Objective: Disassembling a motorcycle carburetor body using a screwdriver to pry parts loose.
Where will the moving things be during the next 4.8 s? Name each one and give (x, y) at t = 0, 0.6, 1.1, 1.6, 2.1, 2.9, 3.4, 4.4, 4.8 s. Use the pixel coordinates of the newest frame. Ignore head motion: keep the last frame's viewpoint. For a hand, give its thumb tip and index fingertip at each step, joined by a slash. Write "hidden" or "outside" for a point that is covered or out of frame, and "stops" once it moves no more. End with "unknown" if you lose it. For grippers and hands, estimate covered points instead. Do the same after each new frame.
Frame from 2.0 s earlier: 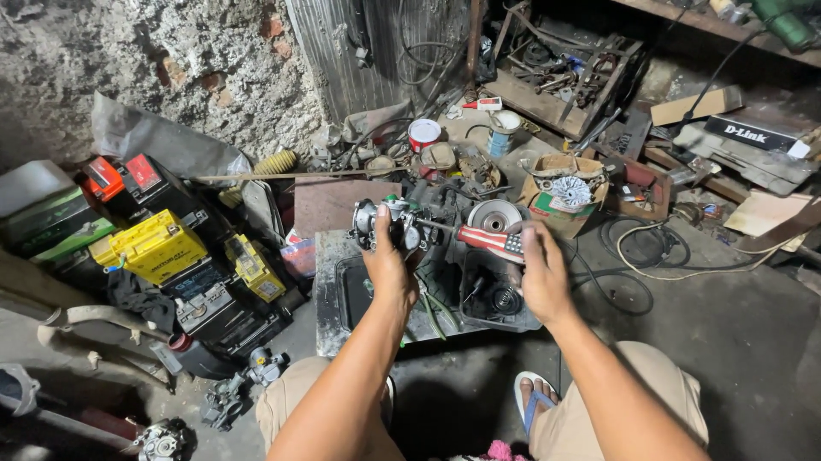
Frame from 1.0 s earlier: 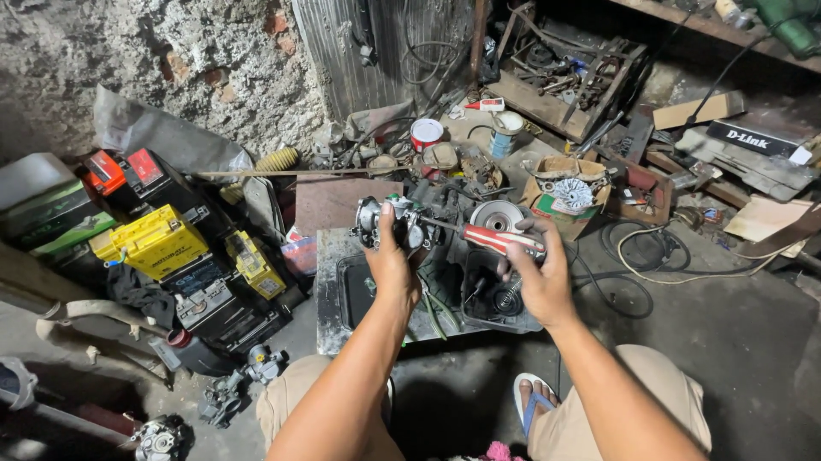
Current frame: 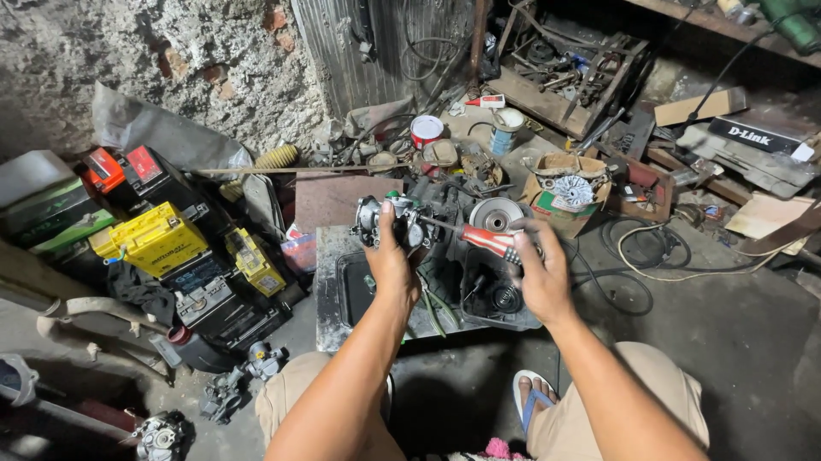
right hand: (521, 237)/(511, 228) (510, 243)/(517, 224) (510, 241)/(515, 223) (518, 235)/(512, 224) (520, 237)/(507, 233) (523, 235)/(510, 232) (526, 233)/(512, 228) (500, 247)/(512, 226) (526, 231)/(509, 230)

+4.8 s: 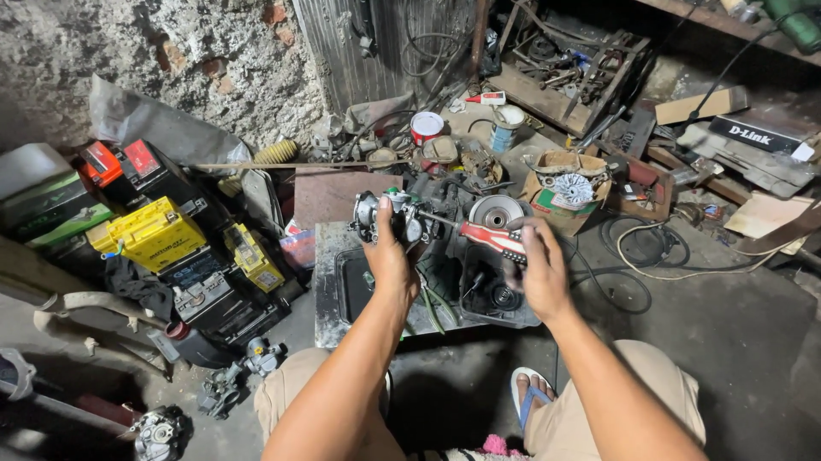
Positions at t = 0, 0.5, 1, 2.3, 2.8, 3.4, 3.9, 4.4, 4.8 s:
right hand: (527, 229)/(510, 227) (509, 243)/(513, 227) (512, 240)/(522, 226) (509, 238)/(511, 223) (514, 235)/(506, 230) (522, 236)/(512, 229) (526, 227)/(507, 229) (498, 244)/(503, 224) (492, 248)/(508, 224)

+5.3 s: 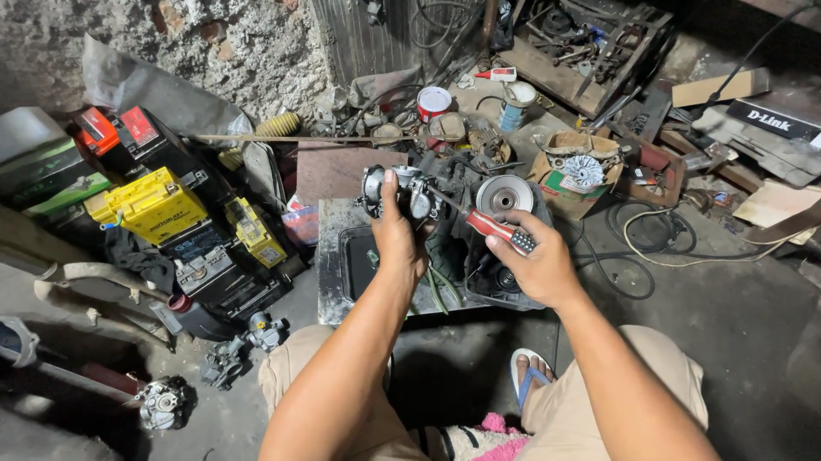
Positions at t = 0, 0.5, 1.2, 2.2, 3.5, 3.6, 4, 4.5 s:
silver motorcycle carburetor: (399, 193) (403, 193) (417, 197) (413, 190) (459, 169) (453, 171) (419, 182) (385, 175)
screwdriver with American flag handle: (484, 223) (495, 207) (479, 197) (488, 248) (511, 207) (503, 211) (480, 207) (460, 235)
left hand: (394, 172)/(398, 192) (389, 170)/(408, 190) (416, 181)/(405, 198) (384, 179)/(411, 185) (435, 181)/(416, 181) (430, 176)/(425, 177) (407, 165)/(419, 173) (351, 155)/(386, 153)
right hand: (491, 239)/(496, 217) (501, 221)/(497, 205) (449, 200)/(456, 194) (482, 253)/(490, 256) (484, 181)/(484, 196) (480, 184)/(475, 200) (450, 215)/(475, 202) (457, 248)/(451, 220)

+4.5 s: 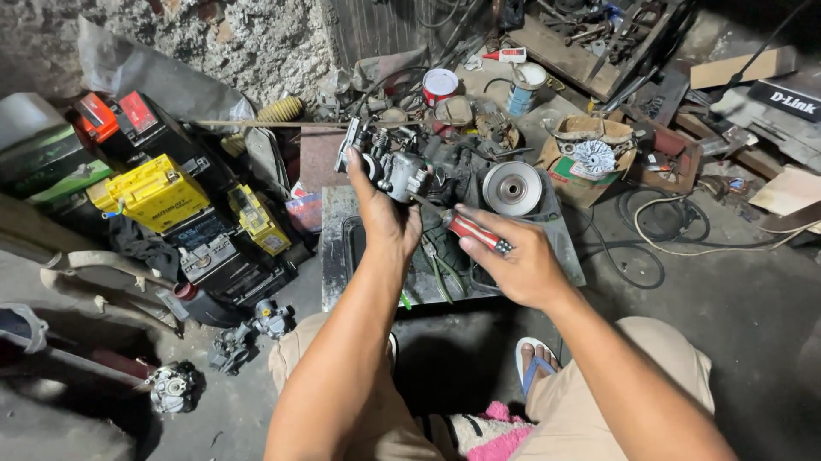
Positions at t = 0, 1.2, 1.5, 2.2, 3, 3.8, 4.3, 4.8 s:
silver motorcycle carburetor: (387, 164) (397, 158) (398, 160) (410, 157) (407, 158) (410, 170) stops
screwdriver with American flag handle: (464, 227) (455, 241) (452, 241) (456, 245) (441, 225) (491, 207) (491, 206) (487, 211)
left hand: (352, 143)/(388, 141) (356, 146)/(402, 139) (351, 144)/(404, 139) (384, 143)/(427, 139) (388, 149)/(413, 149) (410, 159)/(421, 165) (403, 164)/(417, 167) (402, 169)/(418, 173)
right hand: (462, 241)/(456, 211) (470, 236)/(453, 219) (465, 239)/(446, 216) (462, 249)/(448, 224) (452, 253)/(442, 227) (527, 199)/(520, 202) (510, 215)/(525, 194) (522, 210)/(519, 197)

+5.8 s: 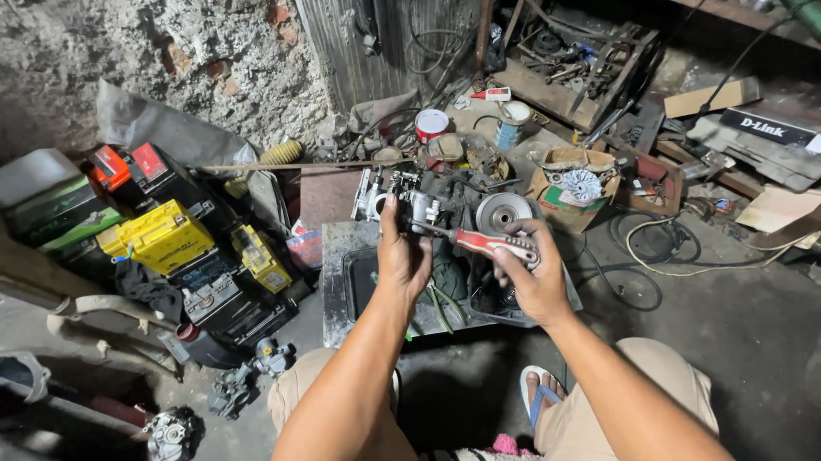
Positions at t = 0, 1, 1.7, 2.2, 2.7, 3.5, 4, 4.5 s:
right hand: (493, 249)/(504, 231) (511, 240)/(510, 227) stops

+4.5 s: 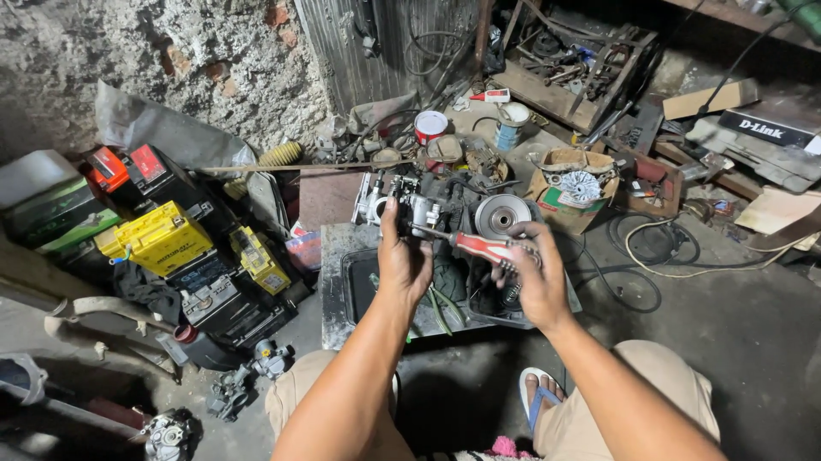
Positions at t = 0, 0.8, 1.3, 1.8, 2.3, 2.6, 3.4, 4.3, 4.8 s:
right hand: (515, 244)/(511, 232) (515, 244)/(506, 234) (498, 250)/(513, 229) (494, 256)/(509, 231) (498, 253)/(511, 230) (493, 260)/(511, 230) (502, 247)/(508, 234) (511, 242)/(516, 229) (514, 241)/(516, 230)

